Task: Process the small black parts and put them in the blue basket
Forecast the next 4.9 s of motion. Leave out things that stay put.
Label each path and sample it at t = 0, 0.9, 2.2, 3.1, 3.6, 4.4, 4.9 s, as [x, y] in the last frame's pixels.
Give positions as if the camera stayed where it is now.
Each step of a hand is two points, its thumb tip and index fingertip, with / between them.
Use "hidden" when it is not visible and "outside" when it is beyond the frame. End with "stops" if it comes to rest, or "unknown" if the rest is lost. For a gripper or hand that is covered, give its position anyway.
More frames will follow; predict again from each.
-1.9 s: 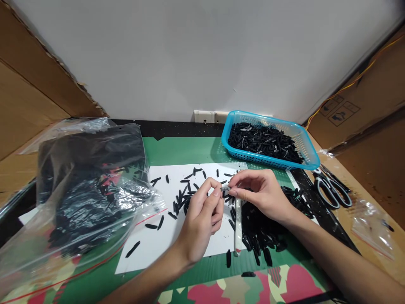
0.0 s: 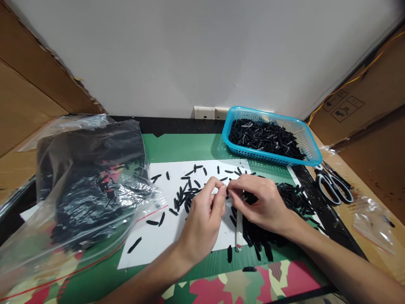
left hand: [228, 189]/[223, 202] [222, 182]/[222, 197] [211, 177]/[229, 188] [224, 178]/[220, 199] [223, 178]/[218, 198] [221, 180]/[215, 202] [221, 178]/[214, 202]
right hand: [233, 192]/[227, 197] [232, 190]/[228, 186] [216, 215]/[217, 220] [233, 183]/[235, 190] [232, 186]/[232, 191] [232, 189]/[228, 192] [232, 189]/[227, 192]

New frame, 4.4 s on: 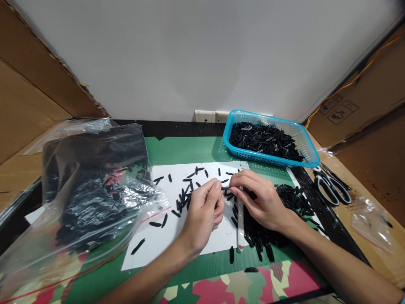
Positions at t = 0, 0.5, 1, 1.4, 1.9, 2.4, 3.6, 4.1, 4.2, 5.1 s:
small black part: hidden hidden hidden hidden hidden [215, 203] [241, 161] [232, 180] [229, 183] [225, 191]
small black part: hidden hidden hidden hidden hidden hidden [219, 192] [218, 182] [212, 187] hidden
left hand: [222, 181]/[217, 202] [222, 179]/[216, 203] [216, 179]/[226, 200] [204, 178]/[228, 182] [211, 177]/[227, 176] [214, 176]/[223, 179] [219, 194]/[218, 195] [220, 175]/[216, 186] [216, 183]/[215, 192] [224, 183]/[219, 202]
right hand: [234, 189]/[229, 193] [233, 190]/[229, 193] [250, 145]/[252, 141] [221, 211]/[212, 214] [212, 219]/[210, 220] [220, 201]/[220, 203] [244, 162]/[240, 163] [238, 180]/[229, 176] [236, 184]/[229, 181] [229, 195]/[229, 192]

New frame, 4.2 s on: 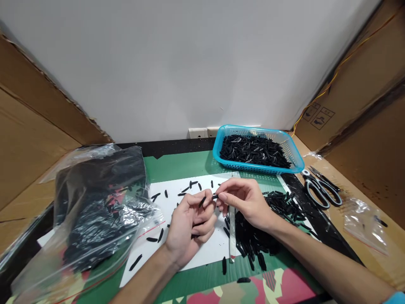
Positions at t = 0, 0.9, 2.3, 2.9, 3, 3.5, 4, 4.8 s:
small black part: [215, 197] [215, 203] [215, 197] [214, 198] [212, 201] [214, 202] [215, 202] [225, 195]
left hand: [206, 197]/[205, 206] [213, 197]/[210, 214] [213, 195]/[210, 210] [211, 194]/[212, 209] [210, 193]/[211, 211] [212, 194]/[210, 212] [215, 197]/[212, 212] [211, 193]/[212, 211]
right hand: [219, 197]/[216, 195] [217, 208]/[218, 205] [218, 199]/[218, 200] [217, 197]/[220, 207] [217, 201]/[218, 209] [218, 206]/[215, 212] [222, 206]/[217, 211] [228, 197]/[226, 203]

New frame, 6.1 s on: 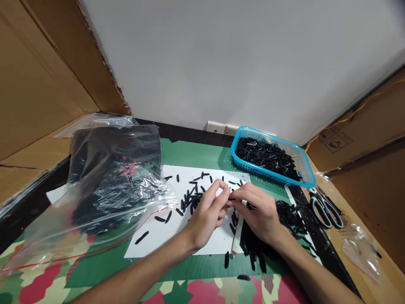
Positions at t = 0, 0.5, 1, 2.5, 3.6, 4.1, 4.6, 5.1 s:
small black part: [229, 199] [233, 195] [234, 193] [234, 197] [237, 192] [236, 195] stops
left hand: [230, 186]/[228, 200] [233, 187]/[224, 204] [233, 187]/[224, 203] [233, 189]/[224, 204] [233, 192]/[230, 198] [232, 193]/[231, 200] [231, 195]/[232, 202] [234, 197]/[233, 204]
right hand: [230, 203]/[228, 202] [235, 199]/[235, 194] [237, 195]/[236, 195] [238, 202]/[237, 201] [238, 198]/[238, 192] [240, 198]/[237, 199] [237, 201]/[234, 205] [236, 203]/[237, 216]

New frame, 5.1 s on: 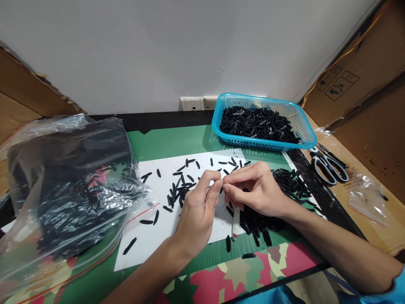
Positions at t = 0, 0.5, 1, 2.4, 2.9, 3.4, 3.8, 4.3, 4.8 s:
small black part: [222, 185] [222, 185] [212, 186] [217, 183] [218, 188] [216, 188] [216, 188] [217, 189] [219, 190]
left hand: [220, 184]/[221, 191] [220, 182]/[219, 197] [211, 175]/[214, 191] [212, 176]/[215, 187] [219, 177]/[217, 191] [215, 178]/[215, 191] [216, 177]/[215, 190] [217, 179]/[216, 194] [219, 182]/[217, 195]
right hand: [221, 192]/[226, 205] [223, 191]/[221, 202] [216, 193]/[219, 199] [218, 189]/[225, 200] [218, 197]/[228, 211] [217, 190]/[219, 199] [217, 190]/[217, 198] [216, 196]/[224, 210] [218, 199]/[221, 208]

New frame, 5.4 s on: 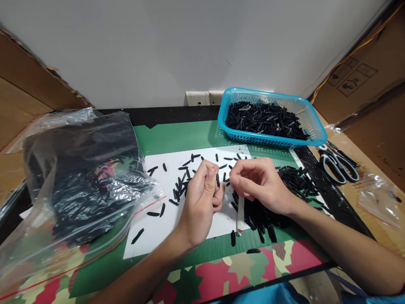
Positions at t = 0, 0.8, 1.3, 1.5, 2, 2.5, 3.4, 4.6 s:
small black part: [218, 180] [219, 183] [224, 178] [226, 177] [224, 175] [221, 171] hidden hidden
left hand: [218, 169]/[217, 185] [223, 172]/[226, 188] [223, 172]/[224, 189] [224, 172]/[223, 190] [221, 168]/[224, 181] [219, 168]/[224, 182] [203, 172]/[217, 160] [226, 170]/[219, 191]
right hand: [228, 184]/[235, 190] [224, 186]/[223, 181] [228, 183]/[231, 181] [229, 180]/[229, 178] [233, 172]/[242, 186] [227, 178]/[220, 174] [213, 204]/[211, 209] [236, 175]/[231, 176]

